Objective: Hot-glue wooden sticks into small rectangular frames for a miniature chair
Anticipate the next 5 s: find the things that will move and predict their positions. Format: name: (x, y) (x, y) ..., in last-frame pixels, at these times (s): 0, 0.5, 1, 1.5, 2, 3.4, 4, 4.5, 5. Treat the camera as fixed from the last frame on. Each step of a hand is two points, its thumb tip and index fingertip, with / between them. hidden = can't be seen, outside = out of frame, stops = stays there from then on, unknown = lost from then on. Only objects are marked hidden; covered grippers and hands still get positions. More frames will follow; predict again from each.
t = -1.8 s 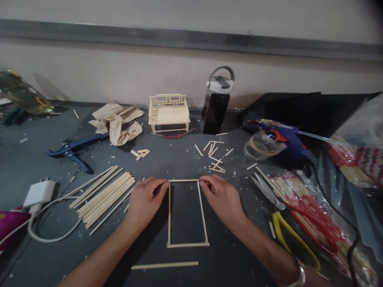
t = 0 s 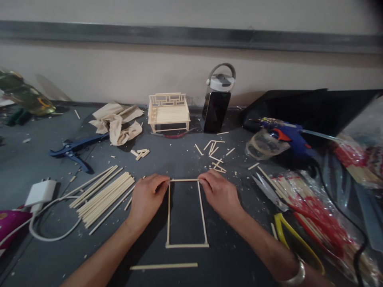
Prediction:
left hand: (167, 181)/(171, 181) (167, 181)/(170, 182) (167, 182)/(170, 182) (167, 182)/(170, 181) (164, 181)/(168, 178) (165, 179)/(167, 182) (163, 178)/(158, 190) (176, 186)/(176, 174) unknown
right hand: (202, 178)/(199, 182) (202, 179)/(199, 183) (202, 180)/(199, 183) (205, 179)/(201, 181) (212, 175)/(209, 182) (213, 173)/(209, 173) (205, 172)/(206, 168) (211, 202)/(205, 201) (215, 239)/(214, 241)

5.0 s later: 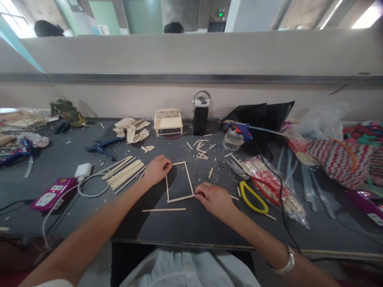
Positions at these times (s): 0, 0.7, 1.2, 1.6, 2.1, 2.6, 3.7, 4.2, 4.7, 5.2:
rectangular wooden stick frame: (180, 182) (183, 177) (185, 172) (189, 177) (198, 201) (193, 208) (174, 169) (183, 178) (183, 179) (186, 185)
right hand: (198, 195)/(197, 197) (199, 172)/(204, 178) (203, 168)/(205, 171) (218, 165)/(219, 169) (191, 191)/(174, 183) (228, 161)/(229, 171) (189, 167)/(190, 160) (202, 164)/(199, 165) (197, 166)/(196, 163) (200, 161)/(198, 153)

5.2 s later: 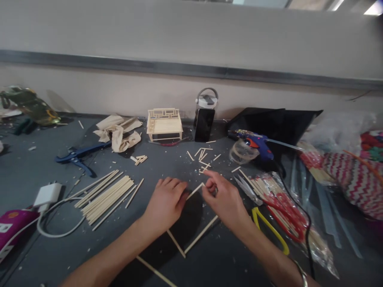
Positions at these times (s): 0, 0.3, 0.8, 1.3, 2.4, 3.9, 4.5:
rectangular wooden stick frame: (189, 219) (195, 207) (197, 220) (201, 225) (160, 185) (178, 207) (174, 208)
left hand: (185, 193)/(190, 190) (195, 189)/(200, 188) (199, 185)/(198, 191) (203, 189)/(203, 196) (182, 169)/(186, 167) (172, 188)/(173, 183) (154, 195)/(154, 194)
right hand: (207, 186)/(203, 173) (211, 185)/(206, 168) (199, 186)/(196, 181) (202, 183)/(202, 184) (178, 218)/(177, 220) (210, 194)/(206, 199) (205, 202)/(206, 208)

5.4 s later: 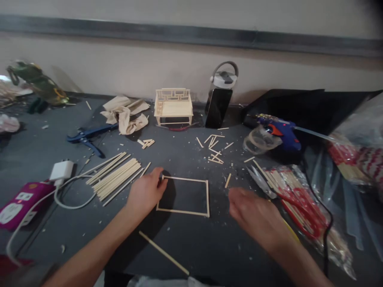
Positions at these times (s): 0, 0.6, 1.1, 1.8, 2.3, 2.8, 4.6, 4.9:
rectangular wooden stick frame: (184, 196) (187, 193) (187, 193) (187, 193) (187, 193) (186, 192) hidden (97, 252)
long wooden stick: (163, 253) (163, 253) (163, 253) (163, 253) (163, 253) (163, 253) (206, 244) (210, 217)
left hand: (165, 180)/(162, 171) (155, 212)/(158, 208) (165, 222)/(171, 220) (149, 226)/(152, 231) unknown
right hand: (237, 201)/(233, 205) (172, 231)/(172, 232) (235, 208)/(229, 205) (218, 200)/(217, 205) (233, 231)/(234, 235) (211, 197)/(215, 202) (228, 251)/(229, 260) (227, 225)/(224, 233)

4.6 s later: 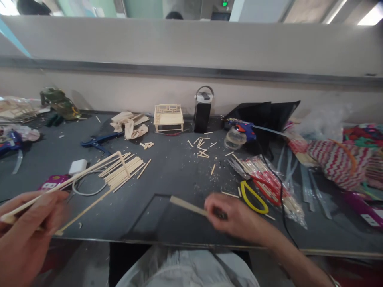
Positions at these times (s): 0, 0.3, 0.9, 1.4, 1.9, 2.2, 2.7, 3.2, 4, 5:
rectangular wooden stick frame: hidden (129, 180) (181, 181) (179, 183) (180, 183) (180, 183) (179, 184) (179, 186) (183, 176) (188, 165)
long wooden stick: (196, 210) (199, 194) (202, 165) (192, 169) (197, 164) (194, 165) stops
right hand: (211, 209)/(211, 213) (211, 196)/(209, 201) (213, 171)/(209, 171) (201, 168)/(199, 171) (203, 162)/(202, 164) (177, 170)/(177, 170) (173, 169)/(174, 173) (224, 156)/(229, 161) (204, 171)/(203, 168) (212, 164)/(211, 160)

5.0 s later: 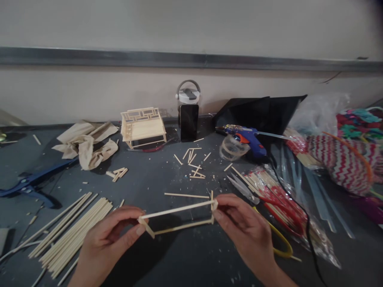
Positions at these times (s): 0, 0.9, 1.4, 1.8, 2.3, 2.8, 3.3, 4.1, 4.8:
rectangular wooden stick frame: (181, 218) (179, 232) stops
long wooden stick: (187, 195) (187, 195) (187, 195) (187, 195) (188, 197) (180, 207) (175, 212) (176, 212) (178, 211)
left hand: (143, 224)/(141, 217) (152, 221)/(153, 216) (148, 216)/(148, 220) (140, 212)/(139, 223) (143, 212)/(141, 217) (145, 215)/(148, 218) (146, 218)/(151, 222) (149, 218)/(155, 215) (148, 219)/(153, 216)
right hand: (217, 212)/(215, 205) (202, 210)/(202, 206) (206, 209)/(204, 211) (210, 205)/(214, 219) (208, 199)/(204, 198) (204, 204)/(200, 206) (204, 208)/(195, 209) (203, 207)/(196, 209) (206, 202)/(197, 203)

